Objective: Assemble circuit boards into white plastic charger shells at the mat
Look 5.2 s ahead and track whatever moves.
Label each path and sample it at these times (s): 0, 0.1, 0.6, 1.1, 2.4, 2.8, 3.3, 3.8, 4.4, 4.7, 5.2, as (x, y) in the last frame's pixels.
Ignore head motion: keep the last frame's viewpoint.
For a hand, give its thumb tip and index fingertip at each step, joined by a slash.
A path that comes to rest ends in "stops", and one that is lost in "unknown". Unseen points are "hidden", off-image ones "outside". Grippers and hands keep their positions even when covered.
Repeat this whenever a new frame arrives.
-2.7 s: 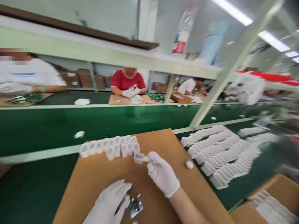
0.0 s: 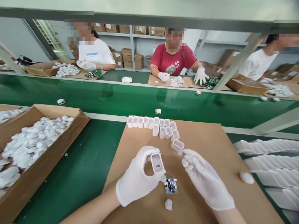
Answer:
white plastic charger shell: (157, 164) (159, 166) (159, 163) (152, 146) stops
small green circuit board: (171, 185) (171, 185) (171, 185) (171, 185) (174, 192) (168, 187) (168, 177) (170, 179) (169, 183) (173, 180) (168, 181)
lump of white putty: (187, 162) (185, 164) (187, 168) (189, 163) hidden hidden (178, 171) (176, 173) (173, 178) (178, 176) (174, 178)
left hand: (159, 169)/(159, 152) (159, 170)/(160, 155) (158, 165)/(159, 151) (161, 166)/(164, 150) (169, 169)/(175, 183) (169, 176)/(176, 175) (169, 181)/(170, 160) (172, 189)/(171, 162) (171, 194)/(172, 164) (172, 181)/(173, 163) (175, 190)/(171, 165)
right hand: (193, 159)/(185, 150) (191, 160)/(183, 152) (186, 161)/(182, 159) (189, 157)/(186, 156) (178, 195)/(174, 180) (182, 180)/(177, 157) (179, 177)/(178, 168) (179, 179)/(180, 173) (178, 186)/(174, 175) (183, 180)/(179, 171) (179, 182)/(169, 178)

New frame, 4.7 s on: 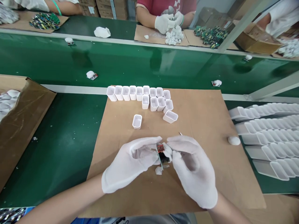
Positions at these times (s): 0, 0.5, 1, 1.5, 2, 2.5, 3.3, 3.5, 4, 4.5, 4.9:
small green circuit board: (162, 154) (156, 155) (156, 156) (157, 157) (158, 160) (156, 158) (158, 161) stops
lump of white putty: (168, 152) (163, 154) (163, 156) (162, 154) (161, 159) (158, 155) (154, 158) (153, 159) (151, 161) (159, 161) (160, 166)
left hand: (161, 159)/(162, 138) (164, 167)/(160, 141) (161, 156)/(168, 155) (161, 153)/(165, 158) (163, 161)/(170, 154) (153, 152)/(166, 142) (165, 158)/(165, 160) (167, 158)/(164, 159) (167, 162)/(160, 164) (157, 157)/(164, 156) (153, 158)/(167, 164)
right hand: (173, 155)/(169, 148) (169, 157)/(156, 156) (172, 150)/(165, 147) (161, 154)/(160, 151) (163, 156)/(163, 161) (169, 155)/(165, 155) (159, 163)/(154, 151) (159, 163)/(154, 159) (154, 167)/(153, 165) (160, 168)/(162, 171) (158, 165)/(158, 156)

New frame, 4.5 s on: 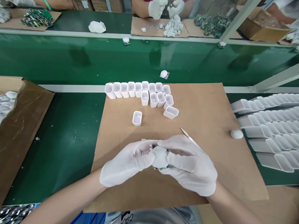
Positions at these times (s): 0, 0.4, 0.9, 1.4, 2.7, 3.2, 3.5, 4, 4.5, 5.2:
small green circuit board: (158, 158) (156, 158) (153, 160) (152, 160) (152, 156) (149, 157) (150, 155) (154, 154) stops
lump of white putty: (160, 157) (161, 162) hidden hidden (153, 159) (154, 159) (152, 155) (155, 153) stops
left hand: (157, 153)/(165, 152) (153, 154)/(168, 160) (153, 156)/(151, 176) (152, 152)/(150, 174) (161, 157)/(162, 158) (162, 155)/(162, 158) (164, 163)/(163, 154) (153, 144)/(166, 148) (151, 144)/(159, 159) (160, 150)/(154, 162)
right hand: (161, 164)/(163, 167) (159, 161)/(158, 152) (156, 161)/(164, 178) (154, 163)/(158, 176) (156, 163)/(149, 166) (156, 162)/(150, 156) (155, 162)/(150, 151) (155, 170)/(157, 154) (155, 161)/(158, 151) (152, 164)/(154, 147)

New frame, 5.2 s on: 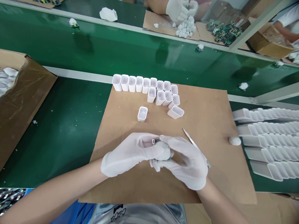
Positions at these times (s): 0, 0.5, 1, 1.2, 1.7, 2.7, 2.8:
small green circuit board: (160, 151) (158, 150) (161, 155) (166, 140) (164, 151) (161, 152) (161, 152)
lump of white putty: (162, 151) (161, 149) (162, 157) (165, 142) (167, 154) stops
left hand: (168, 146)/(160, 158) (168, 147)/(165, 155) (162, 146)/(166, 164) (157, 138)/(170, 134) (164, 146)/(163, 158) (166, 149)/(165, 160) (166, 150)/(166, 160)

